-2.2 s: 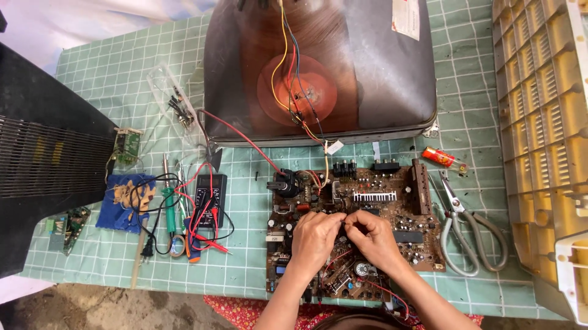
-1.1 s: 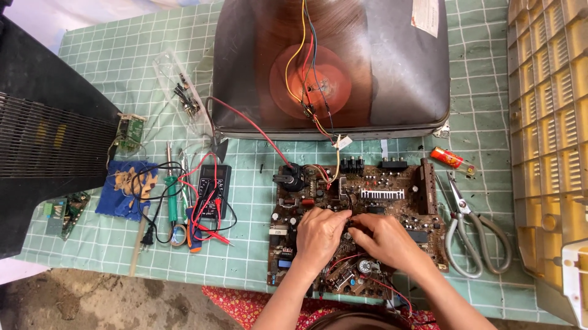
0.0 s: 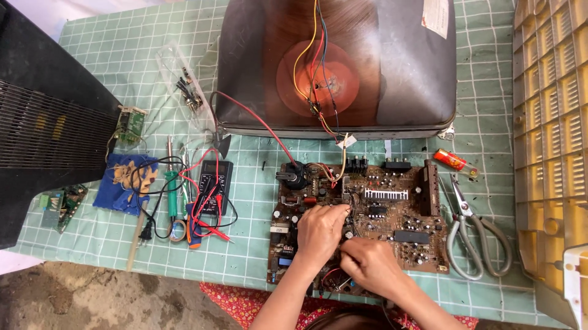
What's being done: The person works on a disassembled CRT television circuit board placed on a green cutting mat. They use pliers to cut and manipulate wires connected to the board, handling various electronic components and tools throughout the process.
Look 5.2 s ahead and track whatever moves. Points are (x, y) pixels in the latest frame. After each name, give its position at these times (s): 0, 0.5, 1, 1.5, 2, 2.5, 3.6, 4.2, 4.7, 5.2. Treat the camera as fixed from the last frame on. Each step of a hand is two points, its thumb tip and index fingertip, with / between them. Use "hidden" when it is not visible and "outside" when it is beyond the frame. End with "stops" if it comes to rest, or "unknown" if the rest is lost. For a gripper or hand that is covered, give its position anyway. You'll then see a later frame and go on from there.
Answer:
thin black wire: (346, 235) (359, 247) (360, 266) (361, 269) (359, 275) (348, 285) (366, 323) (373, 315) (373, 318) (349, 289)
left hand: (346, 214)/(347, 205) (352, 239)/(348, 238) (360, 275)/(351, 289) (360, 277)/(348, 291) (353, 282)/(343, 295) (339, 294)/(339, 305) (365, 329)/(367, 323) outside/(367, 307) (373, 322)/(371, 324) (342, 297)/(346, 290)
right hand: (352, 255)/(354, 267) (369, 251)/(365, 250) (364, 271)/(366, 269) (367, 262)/(366, 260) (367, 260)/(365, 261) (411, 260)/(400, 257) (374, 329)/(366, 316) (388, 311)/(382, 305) (378, 318)/(375, 314) (456, 248)/(476, 229)

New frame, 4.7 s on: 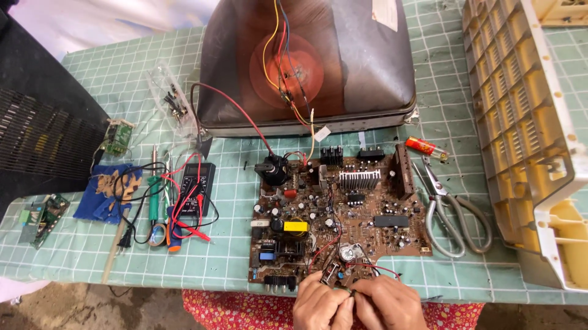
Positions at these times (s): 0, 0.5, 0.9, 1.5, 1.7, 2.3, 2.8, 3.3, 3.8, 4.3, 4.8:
grey-handled metal cutting pliers: (445, 202) (442, 205) (443, 200) (372, 295) (358, 304) (352, 302) (347, 302) (346, 303) (349, 302) (349, 302) (439, 264)
thin black wire: (351, 291) (329, 272) (321, 274) (320, 269) (317, 272) (314, 273) (313, 272) (313, 273) (314, 274) (314, 274) (319, 279)
left hand: (349, 293)/(349, 298) (322, 281)/(326, 274) (317, 279)/(315, 271) (317, 276)/(316, 271) (315, 282)/(316, 277) (318, 284)/(319, 278) (317, 281)/(315, 279) (316, 281)/(317, 278) (316, 281)/(317, 280) (315, 283)/(317, 281) (310, 283)/(311, 280)
right hand: (356, 290)/(354, 289) (436, 228)/(453, 207) (443, 227)/(461, 200) (373, 302)/(367, 272) (351, 310)/(354, 269) (341, 321)/(354, 267) (335, 324)/(348, 269) (333, 325)/(342, 276) (336, 322)/(344, 275) (340, 323)/(345, 277) (423, 278)/(442, 237)

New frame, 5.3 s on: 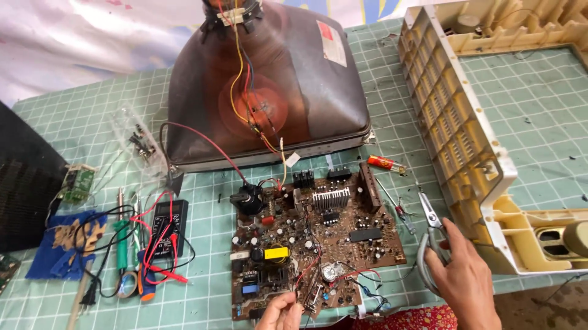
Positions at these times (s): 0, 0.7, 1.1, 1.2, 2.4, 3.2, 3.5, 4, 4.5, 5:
grey-handled metal cutting pliers: (435, 233) (432, 236) (422, 219) (423, 217) (449, 218) (422, 211) (424, 222) (428, 225) stops
thin black wire: (304, 303) (291, 303) (299, 308) (300, 309) (307, 321) outside outside outside outside (324, 298)
left hand: (299, 308)/(296, 297) (282, 306)/(279, 295) (289, 314)/(284, 297) (290, 316)/(284, 297) (292, 329)/(295, 313) outside outside outside outside (319, 310)/(314, 294)
right hand: (428, 253)/(445, 218) (428, 249)/(441, 223) (420, 238)/(429, 211) (420, 236)/(431, 209) (442, 246)/(457, 210) (422, 227)/(428, 209) (414, 252)/(426, 225) (403, 326)/(407, 297) outside/(381, 317) (340, 319)/(334, 292)

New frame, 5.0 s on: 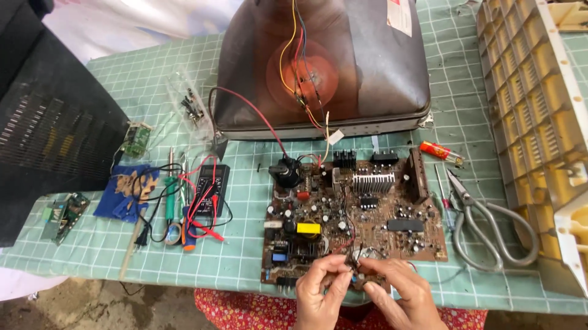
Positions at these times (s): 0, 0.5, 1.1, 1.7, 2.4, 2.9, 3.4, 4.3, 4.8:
thin black wire: (354, 265) (365, 246) (365, 248) (366, 255) (364, 264) (368, 263) (367, 264) (368, 264) (347, 272)
left hand: (348, 275)/(344, 260) (359, 250)/(358, 244) (360, 256)/(361, 245) (364, 257)/(364, 257) (358, 268)/(360, 275) (367, 265)/(367, 263) (362, 266)/(363, 267) (363, 268)/(362, 271) (341, 282)/(345, 299)
right hand: (368, 287)/(364, 261) (367, 255)/(364, 249) (371, 254)/(367, 249) (367, 263)/(367, 256) (372, 266)/(369, 259) (372, 267)/(371, 263) (371, 271)/(370, 264) (373, 260)/(375, 262) (453, 231)/(452, 229)

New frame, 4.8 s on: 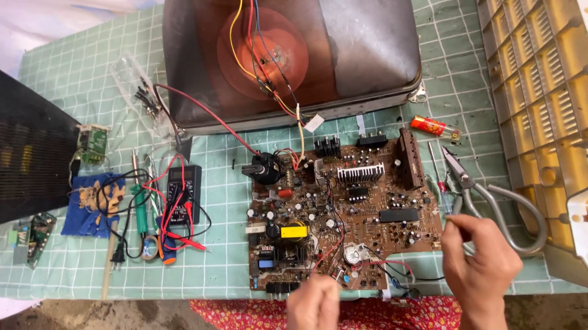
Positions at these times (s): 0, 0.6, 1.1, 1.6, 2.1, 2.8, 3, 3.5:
thin black wire: (337, 274) (346, 271) (347, 288) (360, 271) (339, 248) (329, 250) (335, 253) (316, 208)
thin red wire: (396, 263) (396, 263) (396, 263) (396, 263) (383, 261) (351, 239) (357, 238) (346, 235)
left hand: (330, 288)/(336, 302) (339, 283)/(337, 273) (347, 302)/(338, 288) (358, 278)/(352, 262) (349, 259)/(334, 232) (328, 255)/(330, 244) (338, 263)/(339, 253) (315, 209)/(310, 194)
right hand: (453, 222)/(452, 220) (413, 276)/(408, 269) (454, 297)/(459, 298) (422, 267)/(427, 254) (398, 256)/(397, 251) (369, 235)/(371, 240) (344, 213)/(350, 221) (331, 220)/(334, 223)

